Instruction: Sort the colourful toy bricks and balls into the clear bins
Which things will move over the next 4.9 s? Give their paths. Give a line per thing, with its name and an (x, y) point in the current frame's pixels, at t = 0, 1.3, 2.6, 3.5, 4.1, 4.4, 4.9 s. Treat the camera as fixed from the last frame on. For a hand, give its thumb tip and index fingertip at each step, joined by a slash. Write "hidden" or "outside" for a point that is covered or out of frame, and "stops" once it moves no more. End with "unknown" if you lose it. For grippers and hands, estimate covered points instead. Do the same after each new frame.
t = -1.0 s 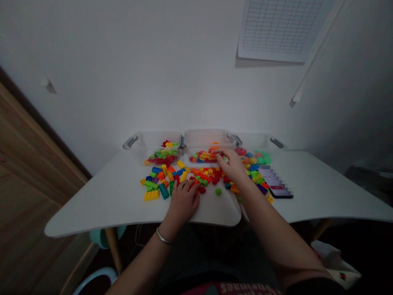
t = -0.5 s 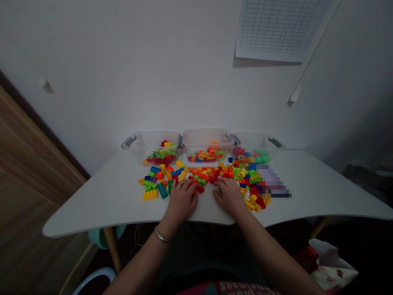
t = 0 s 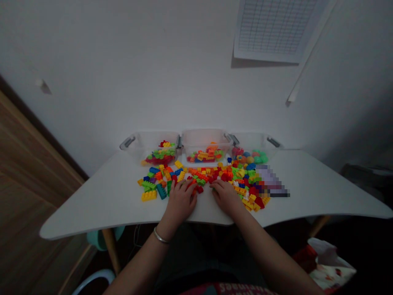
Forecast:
red brick: (211, 179) (211, 179) (210, 183) (227, 155) hidden hidden hidden
right hand: (214, 190)/(210, 187) (208, 146)/(205, 144) (212, 185)/(208, 180) (221, 156)/(221, 154) (218, 141)/(220, 146) (219, 138)/(215, 140) (206, 180)/(201, 174)

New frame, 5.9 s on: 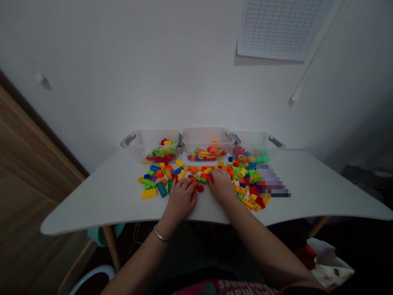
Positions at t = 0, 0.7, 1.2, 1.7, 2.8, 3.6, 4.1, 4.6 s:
long orange brick: (210, 177) (224, 138) hidden hidden hidden hidden hidden hidden
lime green brick: (203, 181) (203, 181) (203, 181) (203, 181) (207, 179) (228, 135) hidden hidden
right hand: (210, 178)/(208, 176) (230, 138)/(226, 134) (220, 141)/(221, 145) (213, 159)/(208, 155) (208, 181)/(206, 178) (223, 136)/(224, 135) (220, 140)/(221, 144) (212, 165)/(206, 160)

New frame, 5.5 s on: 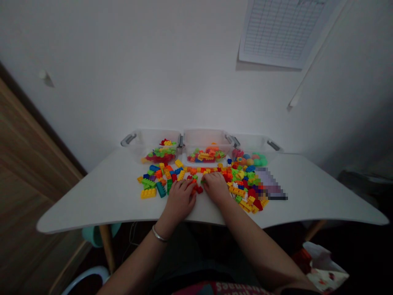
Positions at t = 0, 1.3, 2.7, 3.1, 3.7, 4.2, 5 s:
lime green brick: (203, 182) (210, 188) hidden hidden hidden hidden hidden
right hand: (205, 182)/(203, 181) (211, 189)/(206, 185) (221, 142)/(221, 145) (222, 139)/(218, 140) (207, 178)/(203, 172) (204, 178)/(202, 177) (205, 169)/(204, 170)

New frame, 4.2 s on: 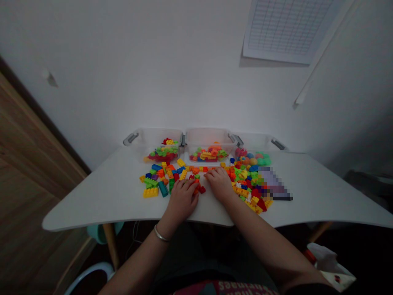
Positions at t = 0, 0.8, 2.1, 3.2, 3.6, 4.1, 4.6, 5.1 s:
small yellow brick: (208, 173) (208, 173) (208, 173) (208, 177) (209, 177) (228, 139) hidden hidden
right hand: (207, 178)/(204, 176) (207, 169)/(207, 169) (218, 159)/(213, 159) (209, 180)/(207, 175) (210, 177)/(208, 172) (227, 139)/(224, 139) (224, 141)/(226, 145) (224, 142)/(218, 144)

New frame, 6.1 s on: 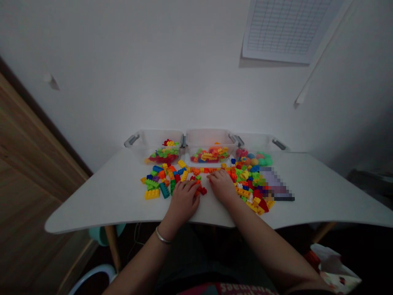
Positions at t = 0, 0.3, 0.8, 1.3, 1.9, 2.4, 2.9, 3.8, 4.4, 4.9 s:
small lime green brick: hidden hidden (198, 177) (198, 177) (198, 177) (203, 178) (208, 178) hidden hidden hidden
right hand: (210, 179)/(207, 178) (207, 183)/(203, 182) (219, 147)/(217, 139) (219, 143)/(218, 145) (212, 158)/(209, 151) (202, 183)/(196, 177) (206, 181)/(204, 177) (210, 143)/(209, 147) (211, 147)/(208, 143) (219, 179)/(214, 177)

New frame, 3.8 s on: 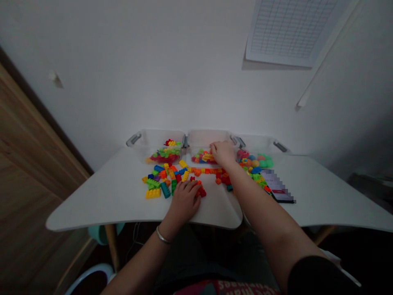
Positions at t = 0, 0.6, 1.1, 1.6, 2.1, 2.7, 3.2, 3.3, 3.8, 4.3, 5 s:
small orange brick: (218, 181) (218, 181) (219, 181) (221, 163) (224, 142) (212, 144) hidden hidden hidden hidden hidden
red brick: (218, 175) (218, 175) (218, 175) (218, 175) (218, 175) (218, 175) (218, 175) (218, 175) (217, 177) (214, 180) (225, 153)
right hand: (212, 144)/(211, 147) (213, 148)/(209, 144) (220, 180)/(215, 177) (216, 181)/(212, 178) (222, 144)/(219, 140) (208, 143)/(210, 147) (220, 145)/(215, 144) (220, 150)/(215, 149) (219, 176)/(215, 175) (213, 180)/(213, 179) (216, 154)/(218, 152)

